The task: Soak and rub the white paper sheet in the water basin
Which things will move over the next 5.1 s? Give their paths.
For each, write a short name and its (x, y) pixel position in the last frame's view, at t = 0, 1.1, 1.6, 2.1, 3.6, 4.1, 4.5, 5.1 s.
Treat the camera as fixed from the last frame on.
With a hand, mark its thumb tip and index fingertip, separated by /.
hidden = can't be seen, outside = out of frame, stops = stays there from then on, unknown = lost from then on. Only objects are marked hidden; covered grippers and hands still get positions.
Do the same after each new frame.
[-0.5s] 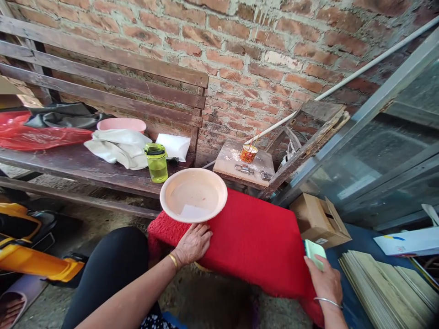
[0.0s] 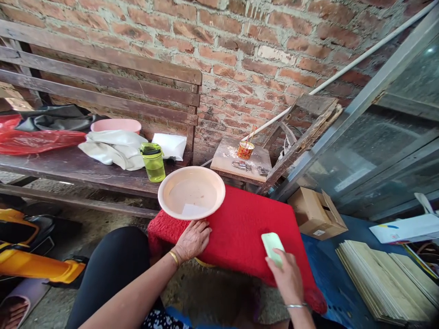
light green scrub brush: (274, 248) (279, 244) (271, 229) (316, 255) (211, 239) (248, 219) (229, 191) (258, 206)
left hand: (206, 234)/(211, 231) (208, 236)/(211, 233) (206, 235)/(212, 232) (206, 235)/(211, 232) (192, 223)/(199, 215) (187, 219)/(195, 217) (188, 219)/(196, 215) (209, 239)/(213, 232)
right hand: (270, 258)/(272, 252) (265, 248)/(270, 242) (268, 238)/(270, 232) (304, 249)/(305, 249) (212, 247)/(215, 240) (241, 225)/(245, 221) (225, 197)/(227, 195) unknown

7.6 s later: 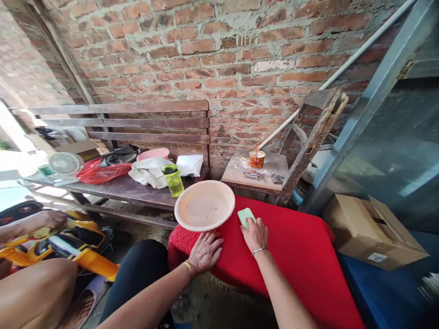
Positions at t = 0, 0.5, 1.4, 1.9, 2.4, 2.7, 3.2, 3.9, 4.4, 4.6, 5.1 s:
light green scrub brush: (247, 218) (281, 237) (371, 288) (253, 227) (346, 246) (345, 267) (381, 316) (319, 297) (313, 299) (252, 269) (246, 261)
left hand: (219, 248)/(224, 241) (220, 248)/(224, 241) (219, 247)/(224, 241) (219, 247)/(223, 241) (219, 247)/(224, 242) (219, 247)/(224, 241) (219, 247)/(225, 241) (220, 247)/(225, 242) (223, 249)/(227, 242) (223, 250)/(226, 242) (196, 243)/(200, 245)

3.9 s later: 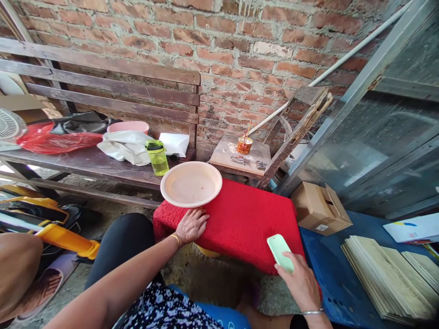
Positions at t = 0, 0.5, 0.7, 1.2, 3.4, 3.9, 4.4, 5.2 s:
light green scrub brush: (281, 252) (277, 253) (233, 236) (228, 231) hidden (224, 223) (220, 213) (227, 219)
left hand: (204, 221)/(209, 216) (207, 222)/(211, 216) (207, 223)/(210, 217) (181, 218)/(185, 220) (188, 220)/(188, 221) stops
right hand: (279, 261)/(281, 254) (263, 255)/(270, 252) (228, 244)/(234, 238) (223, 238)/(228, 233) unknown

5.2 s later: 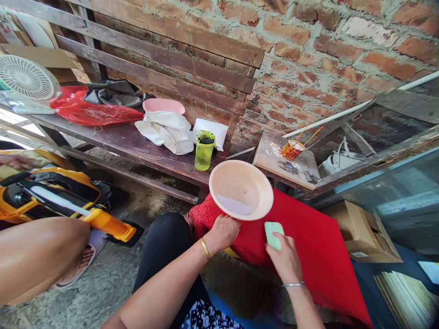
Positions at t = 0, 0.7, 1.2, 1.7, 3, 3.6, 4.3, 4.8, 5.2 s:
light green scrub brush: (275, 236) (312, 256) (294, 237) (272, 212) (338, 275) (387, 322) (385, 328) (383, 325) (346, 276)
left hand: (237, 228)/(236, 229) (249, 244)/(251, 229) (247, 259)/(251, 230) (249, 254)/(250, 231) (248, 233)/(251, 225) stops
right hand: (269, 243)/(272, 234) (305, 262)/(308, 256) (290, 243)/(292, 236) (269, 218)/(269, 211) (328, 281)/(331, 272) (376, 320)/(383, 317) (368, 324)/(388, 318) (373, 321)/(395, 324) unknown

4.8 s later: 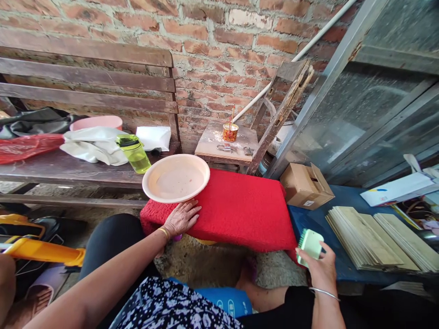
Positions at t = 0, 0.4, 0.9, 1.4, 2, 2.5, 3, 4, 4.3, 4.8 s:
light green scrub brush: (310, 247) (280, 221) (247, 192) (288, 195) (248, 174) (290, 203) (229, 190) (298, 212) (254, 185) (241, 180)

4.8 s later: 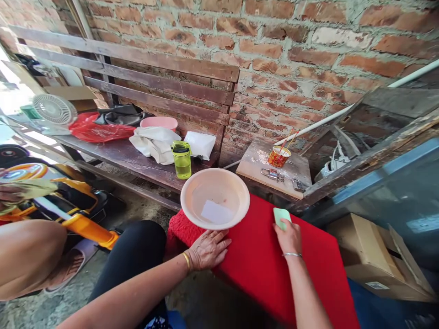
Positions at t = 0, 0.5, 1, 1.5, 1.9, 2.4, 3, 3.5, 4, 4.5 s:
light green scrub brush: (283, 219) (378, 297) (255, 228) (353, 285) (306, 265) (289, 268) (302, 284) (307, 294) (307, 285) (273, 266)
right hand: (275, 224)/(278, 220) (360, 289)/(359, 285) (249, 237)/(251, 230) (343, 285)/(347, 285) (297, 273)/(300, 265) (283, 276)/(286, 266) (295, 293)/(298, 282) (299, 302)/(302, 291) (297, 293)/(302, 282) (268, 278)/(269, 267)

